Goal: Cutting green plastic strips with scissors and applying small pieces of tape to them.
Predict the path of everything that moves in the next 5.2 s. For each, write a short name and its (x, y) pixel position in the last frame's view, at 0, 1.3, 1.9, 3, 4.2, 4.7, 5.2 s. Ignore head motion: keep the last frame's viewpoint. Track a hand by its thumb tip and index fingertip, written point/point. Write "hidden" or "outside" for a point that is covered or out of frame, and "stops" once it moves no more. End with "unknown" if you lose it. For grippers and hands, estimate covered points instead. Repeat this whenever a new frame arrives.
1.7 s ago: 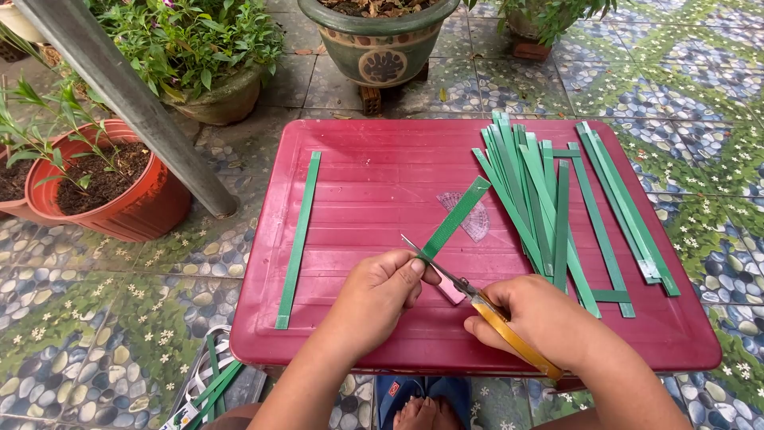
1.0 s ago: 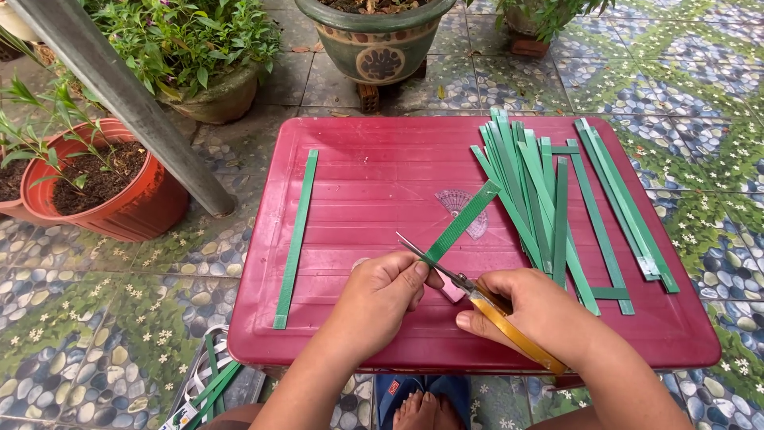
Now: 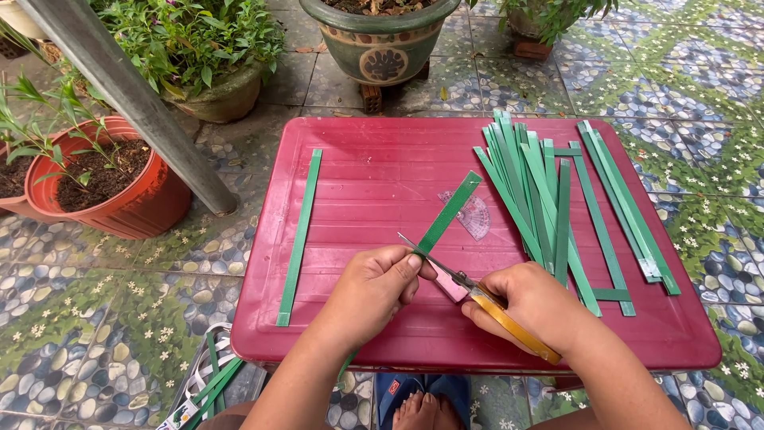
gold-handled scissors: (479, 296) (477, 295) (474, 294) (470, 295) (473, 363) stops
green plastic strip: (421, 251) (429, 255) (432, 259) (430, 258) (439, 306) (432, 280) (440, 293)
left hand: (415, 258)/(433, 278) (422, 264)/(439, 280) (427, 265)/(442, 282) (425, 267)/(438, 284) (444, 316)/(426, 314) (431, 287)/(417, 300) (431, 295)/(427, 320)
right hand: (464, 310)/(498, 323) (466, 314)/(492, 325) (462, 312)/(487, 321) (461, 314)/(485, 323) (439, 377)/(446, 413) (446, 394)/(455, 420) (442, 387)/(455, 422)

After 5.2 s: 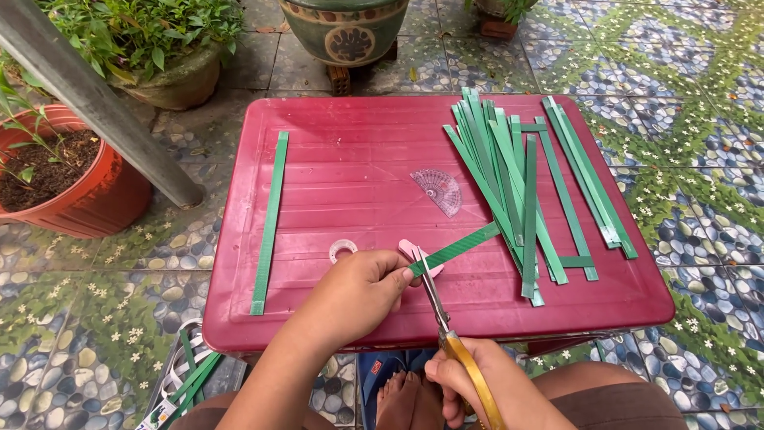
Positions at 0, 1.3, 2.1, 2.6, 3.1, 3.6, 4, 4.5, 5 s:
gold-handled scissors: (449, 338) (445, 338) (438, 349) stops
green plastic strip: (414, 270) (416, 284) (408, 290) stops
left hand: (406, 273)/(403, 298) (409, 288)/(406, 306) (400, 292)/(401, 317) stops
right hand: (420, 362)/(434, 393) (420, 359)/(446, 400) (421, 368)/(450, 400) (418, 372)/(444, 392) (420, 372)/(447, 390) (417, 372)/(450, 396) (419, 379)/(442, 386) (416, 374)/(444, 387) (419, 377)/(446, 390)

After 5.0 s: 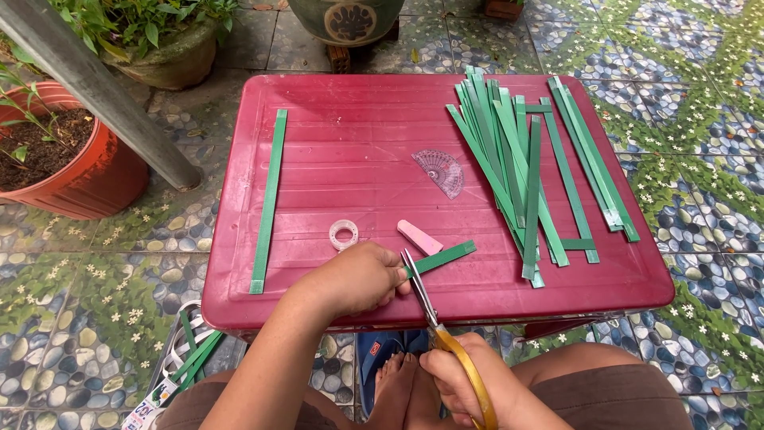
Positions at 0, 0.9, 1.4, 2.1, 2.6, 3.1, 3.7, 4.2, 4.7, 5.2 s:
right hand: (419, 356)/(446, 369) (419, 356)/(438, 386) (429, 367)/(445, 394) (425, 363)/(439, 395) (413, 353)/(434, 393) (413, 353)/(431, 390) (421, 354)/(441, 397) (417, 350)/(438, 392) stops

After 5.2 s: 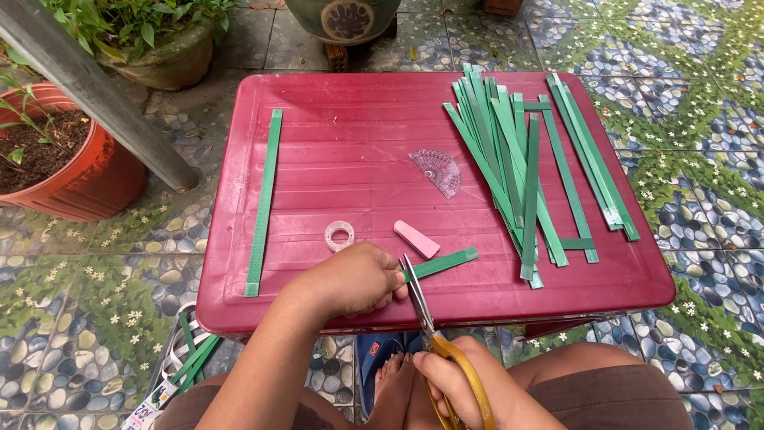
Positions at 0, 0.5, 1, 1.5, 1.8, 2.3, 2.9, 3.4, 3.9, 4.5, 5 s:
gold-handled scissors: (433, 337) (431, 330) (435, 335) (432, 336) (434, 330) (496, 305) (447, 196) (451, 179) stops
green plastic strip: (408, 275) (409, 275) (408, 276) (406, 274) (408, 266) (378, 203) (375, 217) (397, 193) (417, 213) (421, 224) (420, 217)
left hand: (401, 273)/(401, 299) (403, 275)/(403, 301) (401, 276)/(401, 301) (399, 274)/(401, 299) (397, 265)/(400, 289) (371, 208)/(386, 229) (380, 204)/(397, 208) (396, 206)/(407, 183) (424, 213)/(421, 179) (428, 229)/(422, 213) (431, 226)/(419, 208)
right hand: (409, 355)/(438, 400) (405, 349)/(425, 390) (412, 352)/(438, 395) (409, 353)/(436, 397) (411, 343)/(434, 393) (482, 338)/(484, 346) (450, 212)/(473, 222) (454, 204)/(449, 198) (457, 198)/(446, 207) (449, 207)/(444, 219) (445, 204)/(438, 212)

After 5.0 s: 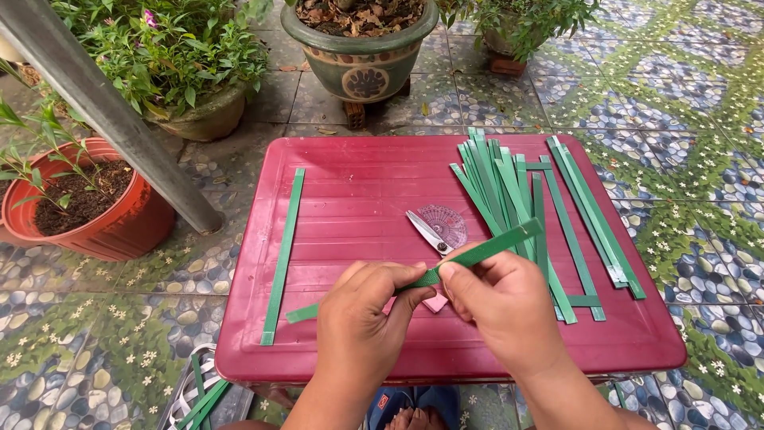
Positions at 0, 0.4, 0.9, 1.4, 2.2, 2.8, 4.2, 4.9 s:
green plastic strip: (423, 278) (402, 276) (415, 267) (418, 279) (420, 271) (424, 283) stops
left hand: (431, 287)/(421, 272) (409, 279)/(398, 274) (412, 278)/(408, 273) (422, 286)/(409, 287) (417, 279)/(415, 275) (425, 293)/(422, 302) (422, 283)/(433, 303) (434, 291)/(433, 257)
right hand: (445, 267)/(439, 273) (422, 279)/(421, 270) (460, 269)/(450, 262) (454, 275)/(449, 262) (453, 267)/(451, 260) (457, 272)/(452, 269) (473, 274)/(475, 268) (480, 258)/(474, 249)

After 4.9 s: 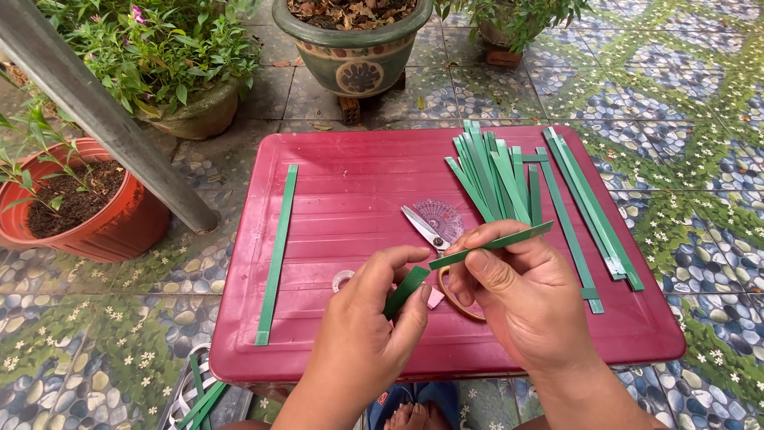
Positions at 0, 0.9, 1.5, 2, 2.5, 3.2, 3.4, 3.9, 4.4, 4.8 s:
green plastic strip: (413, 281) (428, 290) (416, 277) (420, 275) (426, 281) (430, 291) (429, 290) (420, 283) (394, 266) (387, 261)
left hand: (426, 291)/(426, 255) (425, 299)/(434, 322) (407, 271)/(425, 311) (425, 288)/(420, 278) (420, 284)/(434, 306) (423, 294)/(433, 324) (423, 295)/(426, 325) (412, 283)/(430, 318) (398, 268)/(429, 282) (388, 260)/(392, 265)
right hand: (473, 256)/(467, 247) (465, 255)/(463, 246) (464, 252)/(463, 243) (465, 251)/(465, 241) (460, 253)/(459, 242) (467, 253)/(466, 240) (466, 253)/(467, 240) (456, 256)/(447, 243) (470, 243)/(464, 242) (459, 251)/(450, 245)

